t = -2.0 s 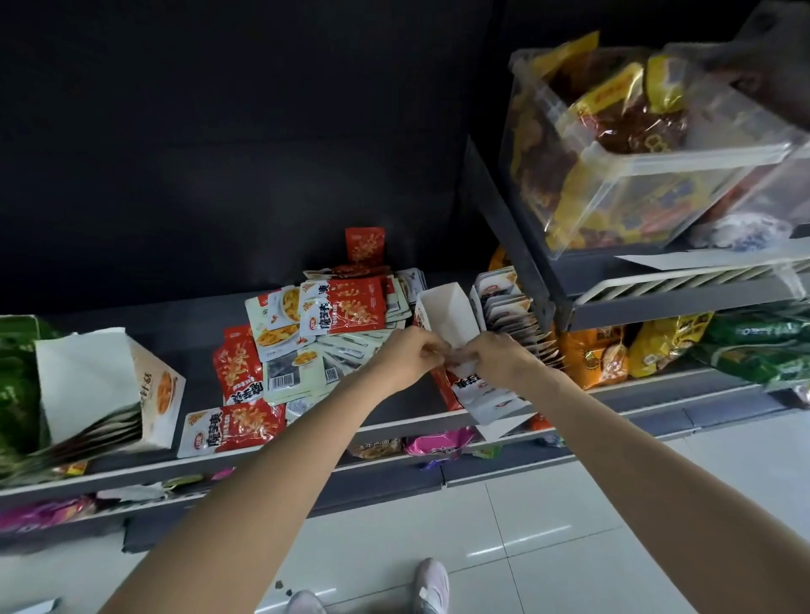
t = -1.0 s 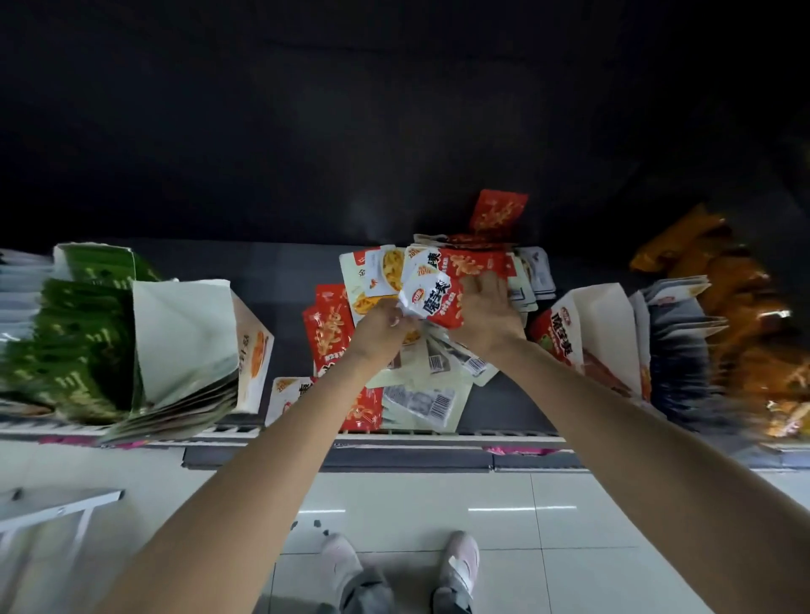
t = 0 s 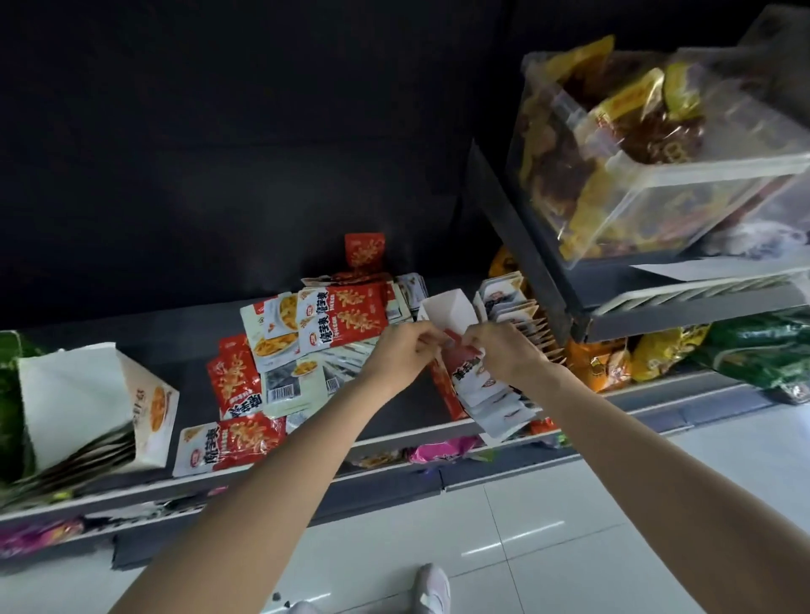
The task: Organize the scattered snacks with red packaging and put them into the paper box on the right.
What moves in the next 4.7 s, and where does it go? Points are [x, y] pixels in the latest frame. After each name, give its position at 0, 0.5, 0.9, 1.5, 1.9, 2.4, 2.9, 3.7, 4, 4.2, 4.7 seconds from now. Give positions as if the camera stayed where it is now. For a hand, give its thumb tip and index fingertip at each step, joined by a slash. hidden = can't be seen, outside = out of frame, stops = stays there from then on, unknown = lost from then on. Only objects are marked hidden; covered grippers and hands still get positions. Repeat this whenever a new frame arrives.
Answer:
red and white snack packet: [342, 327] [339, 323] [334, 321] [445, 304] [468, 366] [463, 359] [459, 352] [459, 352] hidden hidden hidden
red and white snack packet: [342, 299] [342, 299] [342, 299] [342, 299] [342, 299] [342, 299] [337, 302] [403, 285] [453, 317] [464, 349] [460, 349]
left hand: [434, 343]/[446, 338] [317, 336]/[306, 325] [312, 322]/[297, 318] [427, 288]/[429, 288] [444, 354]/[464, 343] [323, 326]/[330, 316] [312, 314]/[299, 317] [390, 276]/[384, 284] [444, 312]/[445, 314] [451, 343]/[451, 335] [444, 349]/[457, 337]
right hand: [487, 353]/[461, 343] [365, 335]/[357, 296] [353, 340]/[347, 294] [460, 297]/[460, 289] [504, 342]/[476, 329] [414, 313]/[407, 295] [350, 339]/[345, 299] [408, 282]/[416, 279] [470, 319]/[464, 310] [494, 338]/[469, 330] [487, 332]/[462, 333]

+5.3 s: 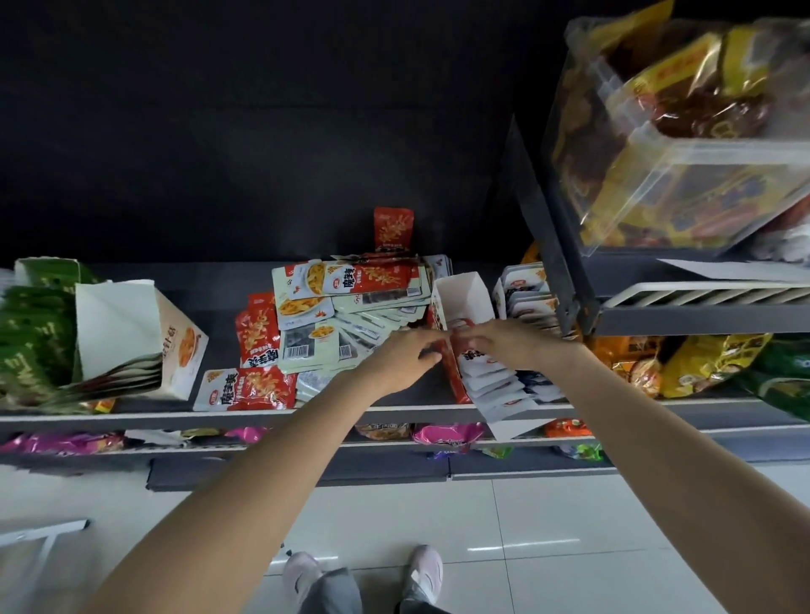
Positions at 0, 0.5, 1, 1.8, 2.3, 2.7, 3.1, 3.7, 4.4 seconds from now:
red and white snack packet: [246, 389] [246, 389] [268, 392] [364, 282] [464, 318] [466, 333] [460, 333] [460, 333] hidden
red and white snack packet: [258, 334] [258, 334] [258, 334] [258, 334] [258, 334] [258, 334] [249, 325] [260, 308] [186, 262]
left hand: [438, 351]/[455, 330] [284, 352]/[282, 332] [262, 381]/[251, 356] [326, 279]/[323, 254] [445, 304]/[453, 294] [428, 323]/[443, 313] [283, 334]/[267, 322] [244, 309]/[242, 315] [140, 272]/[142, 273]
right hand: [473, 339]/[458, 338] [342, 345]/[332, 325] [293, 369]/[299, 335] [408, 290]/[395, 287] [481, 305]/[476, 302] [477, 313]/[460, 312] [336, 323]/[327, 301] [243, 323]/[254, 329] [168, 258]/[165, 245]

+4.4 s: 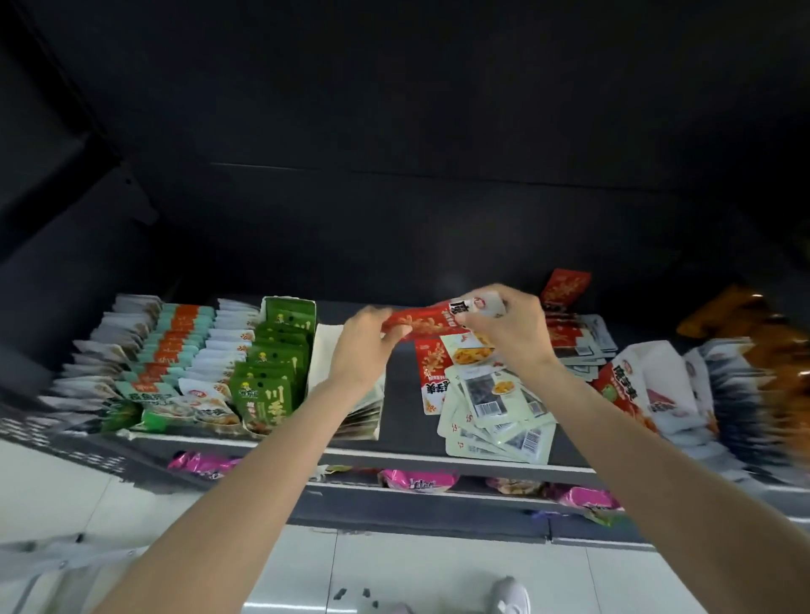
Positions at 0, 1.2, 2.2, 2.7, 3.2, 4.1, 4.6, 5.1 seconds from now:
red and white snack packet: [440, 315] hidden [662, 395] [662, 395] hidden hidden hidden hidden
red and white snack packet: [563, 334] [563, 334] [528, 347] [696, 342] [678, 386] [665, 389] [659, 391] hidden
red and white snack packet: hidden hidden [537, 324] [537, 324] [537, 324] [537, 324] [523, 327] [626, 322]
left hand: [408, 322]/[398, 321] [589, 355]/[590, 343] [515, 331]/[509, 328] [736, 322]/[729, 323] [704, 359]/[710, 354] [568, 351]/[567, 347] [511, 366]/[491, 339] [623, 323]/[616, 315]
right hand: [458, 315]/[460, 304] [653, 373]/[620, 355] [535, 370]/[535, 334] [723, 341]/[714, 335] [698, 373]/[683, 363] [656, 346]/[640, 346] [555, 348]/[547, 335] [644, 332]/[636, 318]

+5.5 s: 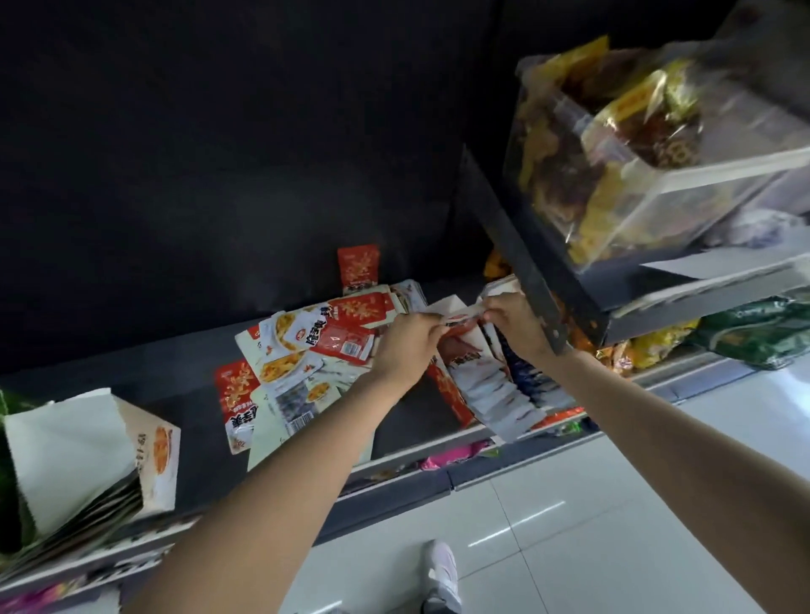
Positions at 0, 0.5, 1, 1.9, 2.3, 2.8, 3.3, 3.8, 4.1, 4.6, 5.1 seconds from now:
red and white snack packet: [461, 320] [455, 354] [463, 354] [463, 354] hidden hidden hidden hidden hidden hidden hidden
red and white snack packet: [332, 337] [332, 337] [326, 336] [425, 283] [460, 349] [450, 351] [465, 348] [465, 348] hidden hidden hidden
red and white snack packet: [354, 310] [354, 310] [354, 310] [354, 310] [354, 310] [354, 310] [345, 309] [316, 341] [401, 291] [465, 344] [464, 354]
left hand: [444, 322]/[447, 329] [413, 346]/[426, 318] [324, 371]/[317, 342] [412, 301]/[413, 293] [428, 353]/[458, 340] [398, 338]/[415, 329] [310, 370]/[300, 350] [316, 337]/[315, 353] [393, 289]/[397, 278] [444, 331]/[456, 321] [416, 344]/[436, 324]
right hand: [480, 310]/[479, 325] [445, 343]/[442, 343] [355, 360]/[349, 330] [437, 286]/[435, 248] [486, 353]/[472, 347] [444, 318]/[434, 315] [354, 353]/[344, 305] [343, 363]/[336, 364] [402, 294]/[411, 253] [485, 329]/[468, 328] [457, 321]/[459, 324]

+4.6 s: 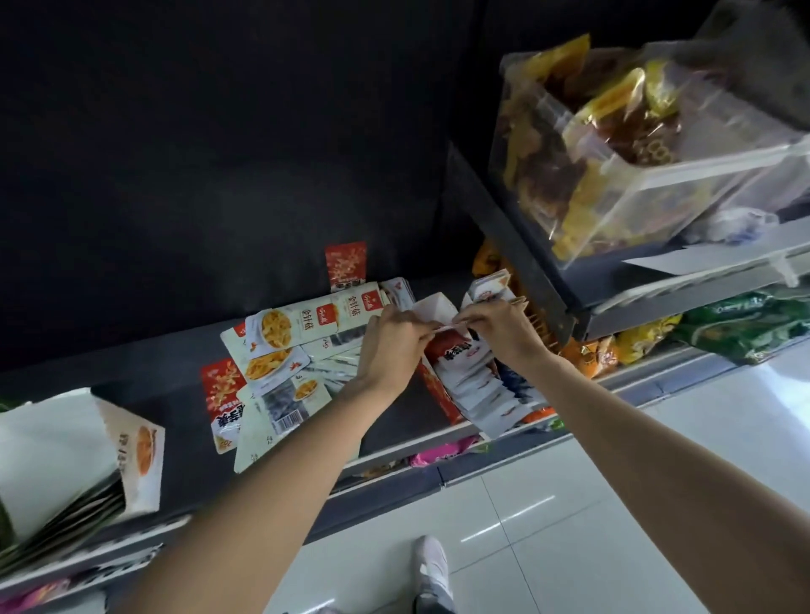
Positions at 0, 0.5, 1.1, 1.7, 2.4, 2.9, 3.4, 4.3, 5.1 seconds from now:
red and white snack packet: [346, 266] [346, 266] [347, 267] [348, 283] [437, 321] [443, 337] [447, 343] [447, 343] hidden
red and white snack packet: [224, 401] [224, 401] [224, 401] [224, 401] [224, 401] [224, 401] [225, 379] [234, 384] [367, 311]
left hand: [431, 328]/[443, 318] [403, 342]/[423, 322] [341, 289]/[334, 274] [324, 295]/[315, 315] [423, 312]/[429, 305] [439, 366]/[449, 343] [248, 402]/[224, 388] [228, 413]/[220, 423] [355, 382]/[356, 334]
right hand: [472, 326]/[455, 325] [444, 318]/[446, 321] [343, 291]/[362, 258] [381, 264]/[382, 265] [457, 313]/[452, 313] [458, 335]/[452, 340] [311, 380]/[301, 354] [296, 423]/[290, 390] [353, 311]/[357, 312]

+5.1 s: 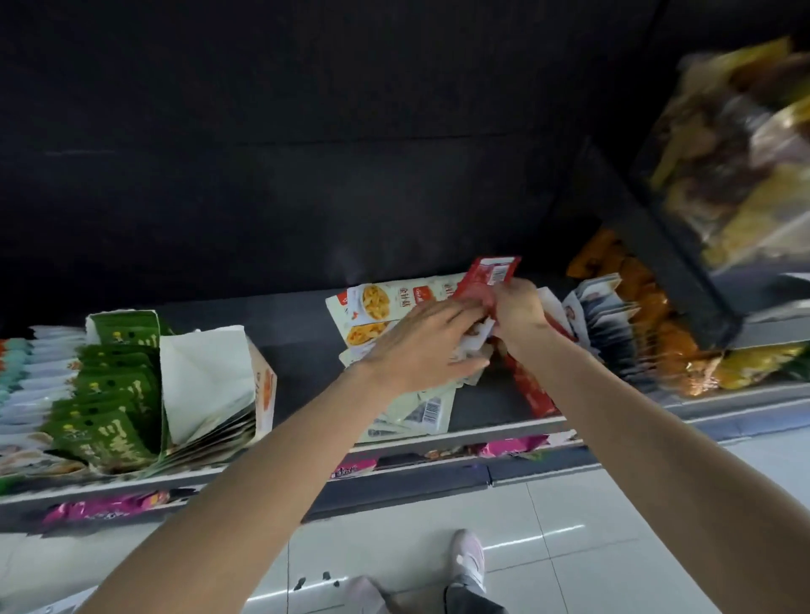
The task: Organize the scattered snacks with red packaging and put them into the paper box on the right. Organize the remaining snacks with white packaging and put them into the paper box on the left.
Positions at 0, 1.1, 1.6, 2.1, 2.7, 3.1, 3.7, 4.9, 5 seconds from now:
red and white snack packet: [482, 294] hidden [555, 338] stops
white enoki mushroom packet: [390, 300] [390, 300] [377, 309] [355, 313] [235, 327] [211, 384] [218, 419] hidden hidden
white enoki mushroom packet: [358, 329] [358, 329] [358, 329] [358, 329] [358, 329] [358, 329] [354, 315] [178, 416] [178, 416]
left hand: [483, 354]/[483, 311] [438, 320]/[443, 309] [362, 352]/[358, 334] [354, 307]/[340, 315] [185, 337]/[181, 338] [164, 396]/[173, 372] [348, 336]/[347, 329] [168, 393]/[175, 378] [201, 382]/[210, 372]
right hand: [475, 291]/[474, 293] [502, 308]/[488, 302] [413, 339]/[400, 317] [386, 307]/[380, 310] [216, 325]/[218, 314] [196, 398]/[190, 387] [367, 333]/[381, 306] [248, 380]/[221, 375] [267, 364]/[243, 357]

